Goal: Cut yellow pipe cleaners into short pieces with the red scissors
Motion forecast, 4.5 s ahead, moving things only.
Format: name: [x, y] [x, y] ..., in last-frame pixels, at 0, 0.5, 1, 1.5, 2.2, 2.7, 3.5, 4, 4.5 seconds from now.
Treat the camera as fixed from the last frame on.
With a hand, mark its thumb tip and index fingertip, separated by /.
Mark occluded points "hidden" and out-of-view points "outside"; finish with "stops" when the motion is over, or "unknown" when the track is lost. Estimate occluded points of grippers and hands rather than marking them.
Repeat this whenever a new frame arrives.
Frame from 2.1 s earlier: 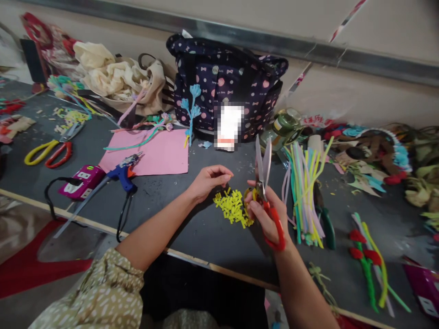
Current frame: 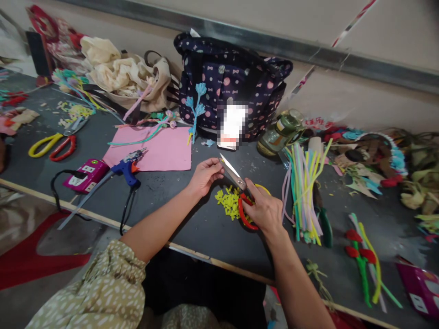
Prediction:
short yellow pipe cleaner piece: [221, 161] [221, 160] [221, 162] [223, 162] [231, 172] [231, 170] [221, 160] stops
left hand: [225, 164]/[221, 164] [223, 164]/[220, 164] [223, 164]/[220, 163] [223, 163]/[221, 162] [234, 174]/[233, 172] [233, 172]/[231, 171] [224, 163]/[221, 161] stops
right hand: [244, 196]/[246, 179] [245, 197]/[245, 180] [244, 198]/[244, 182] [245, 196]/[246, 182] [248, 194]/[249, 178] [248, 197]/[250, 195] [249, 195]/[252, 186] [250, 195]/[252, 189] [249, 196]/[251, 197]

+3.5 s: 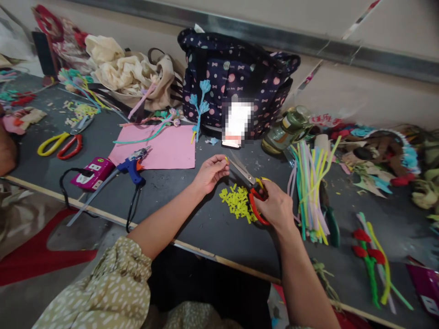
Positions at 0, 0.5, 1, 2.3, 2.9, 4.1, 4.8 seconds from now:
right hand: [254, 194]/[257, 185] [255, 193]/[257, 187] [254, 195]/[257, 195] [250, 195]/[255, 198] [250, 195]/[255, 198] [250, 192]/[253, 192] [249, 192]/[253, 194]

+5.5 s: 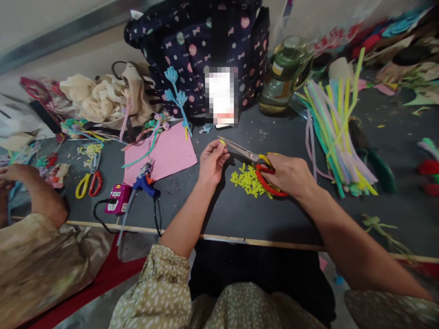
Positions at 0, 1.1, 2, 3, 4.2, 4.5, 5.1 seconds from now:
left hand: [224, 144]/[220, 142] [219, 143]/[219, 141] [217, 141]/[219, 140] [215, 142]/[213, 140] [220, 146]/[217, 141] stops
right hand: [261, 167]/[268, 168] [265, 166]/[266, 158] stops

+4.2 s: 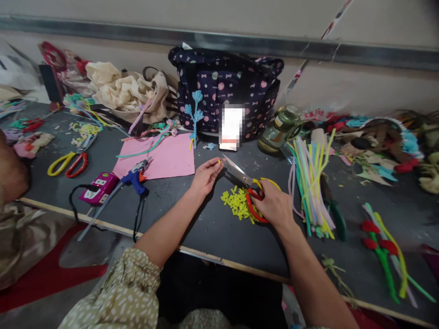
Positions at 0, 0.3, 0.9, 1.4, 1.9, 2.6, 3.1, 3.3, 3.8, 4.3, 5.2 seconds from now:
left hand: [221, 165]/[220, 159] [220, 165]/[219, 160] [220, 165]/[217, 162] [222, 166]/[220, 160] [221, 162]/[219, 163] [220, 161]/[218, 160] [215, 158]/[217, 159] [216, 162]/[218, 159] [220, 167]/[222, 155] [223, 164]/[222, 152] [219, 162]/[219, 158]

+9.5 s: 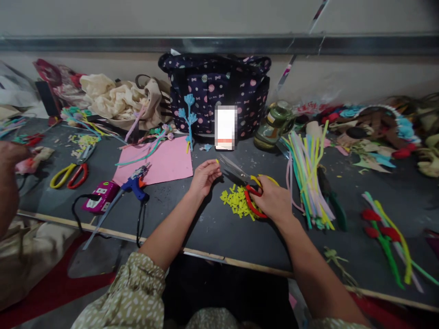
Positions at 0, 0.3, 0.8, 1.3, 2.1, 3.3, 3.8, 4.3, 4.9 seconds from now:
short yellow pipe cleaner piece: [217, 162] [216, 161] [217, 160] [218, 160] [217, 158] [217, 162] [218, 164] [218, 164] [222, 170]
left hand: [220, 165]/[217, 162] [219, 165]/[216, 162] [219, 163]/[216, 161] [220, 164]/[217, 160] [219, 163]/[216, 159] [220, 166]/[216, 162] [220, 165]/[216, 162] [220, 166]/[216, 163] [222, 176]/[223, 172]

